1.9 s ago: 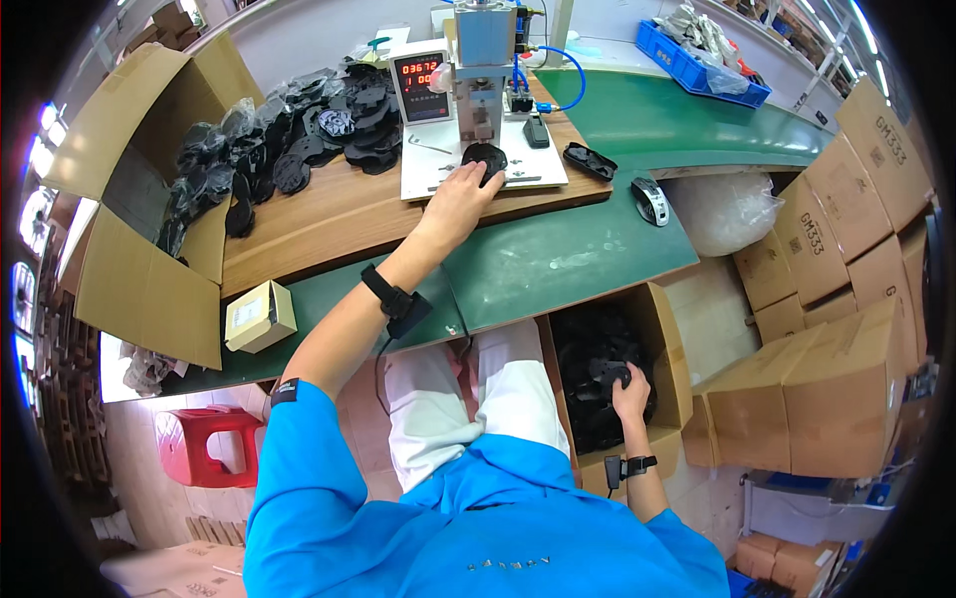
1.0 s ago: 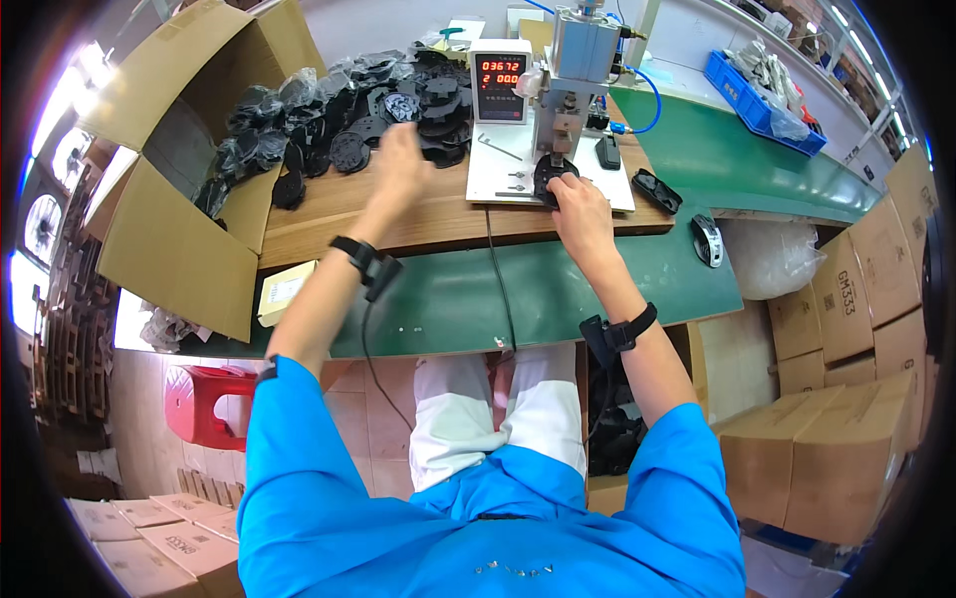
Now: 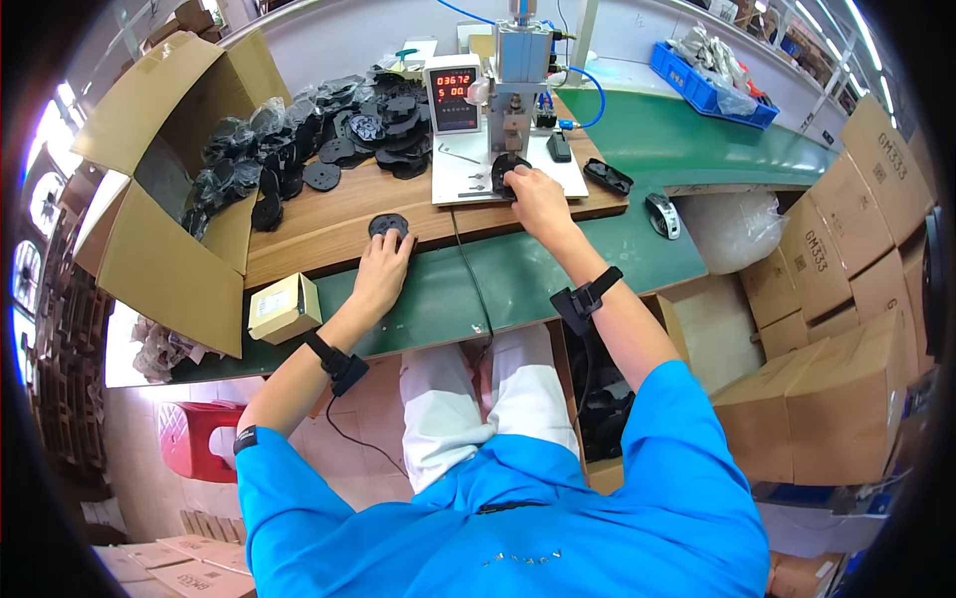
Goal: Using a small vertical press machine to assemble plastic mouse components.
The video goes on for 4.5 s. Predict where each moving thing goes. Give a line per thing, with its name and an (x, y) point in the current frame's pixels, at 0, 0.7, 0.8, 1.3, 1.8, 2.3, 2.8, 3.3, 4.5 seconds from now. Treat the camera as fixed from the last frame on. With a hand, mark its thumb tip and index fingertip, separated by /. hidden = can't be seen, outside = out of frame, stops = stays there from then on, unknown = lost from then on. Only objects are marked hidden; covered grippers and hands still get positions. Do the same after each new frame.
black plastic mouse base plate: (509, 175) (574, 245) (594, 313) (628, 405) hidden hidden hidden hidden hidden
black plastic mouse base plate: (388, 230) (500, 187) (520, 177) stops
black plastic mouse base plate: (321, 176) (321, 176) (321, 176) (321, 176) (321, 176) (321, 176) (329, 177) (372, 207) (404, 240)
left hand: (402, 264)/(409, 239) (488, 218)/(514, 195) (503, 208)/(531, 187) (502, 201)/(524, 180) (500, 200)/(521, 168) (431, 180)/(429, 148) (338, 183)/(308, 164) (374, 210)/(374, 191) (402, 272)/(409, 243)
right hand: (522, 197)/(512, 184) (586, 266)/(584, 247) (603, 329)/(604, 311) (628, 411)/(629, 402) (565, 283)/(569, 255) (530, 198)/(522, 188) (519, 207)/(513, 188) (523, 195)/(514, 186) (522, 193)/(513, 187)

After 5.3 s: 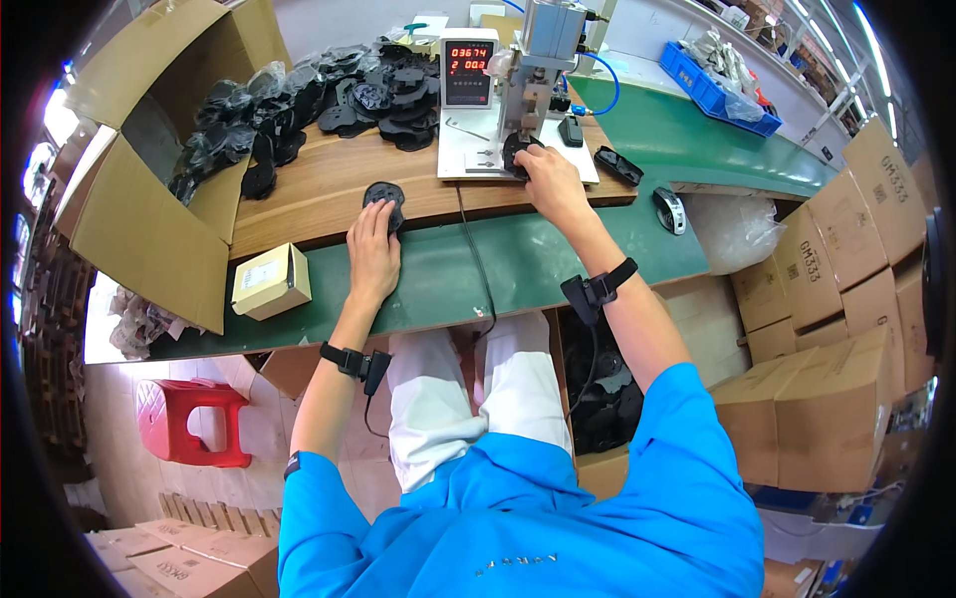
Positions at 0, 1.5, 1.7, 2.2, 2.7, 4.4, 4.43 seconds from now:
black plastic mouse base plate: (521, 155) (519, 156) (519, 157) (444, 236) (396, 172) stops
black plastic mouse base plate: (384, 203) (381, 209) (381, 210) (380, 207) (338, 193) stops
small pale yellow cardboard box: (270, 281) (270, 281) (270, 281) (270, 281) (270, 281) (260, 269) (255, 268)
left hand: (390, 238)/(391, 203) (388, 248)/(386, 207) (388, 248)/(386, 207) (378, 238)/(375, 213) (376, 227)/(352, 197) (250, 283)/(248, 250) (242, 283)/(242, 251)
right hand: (536, 178)/(520, 163) (538, 177)/(523, 164) (539, 177)/(523, 164) (475, 251)/(454, 235) (406, 220)/(396, 176) (435, 300)/(440, 277) (428, 299)/(434, 275)

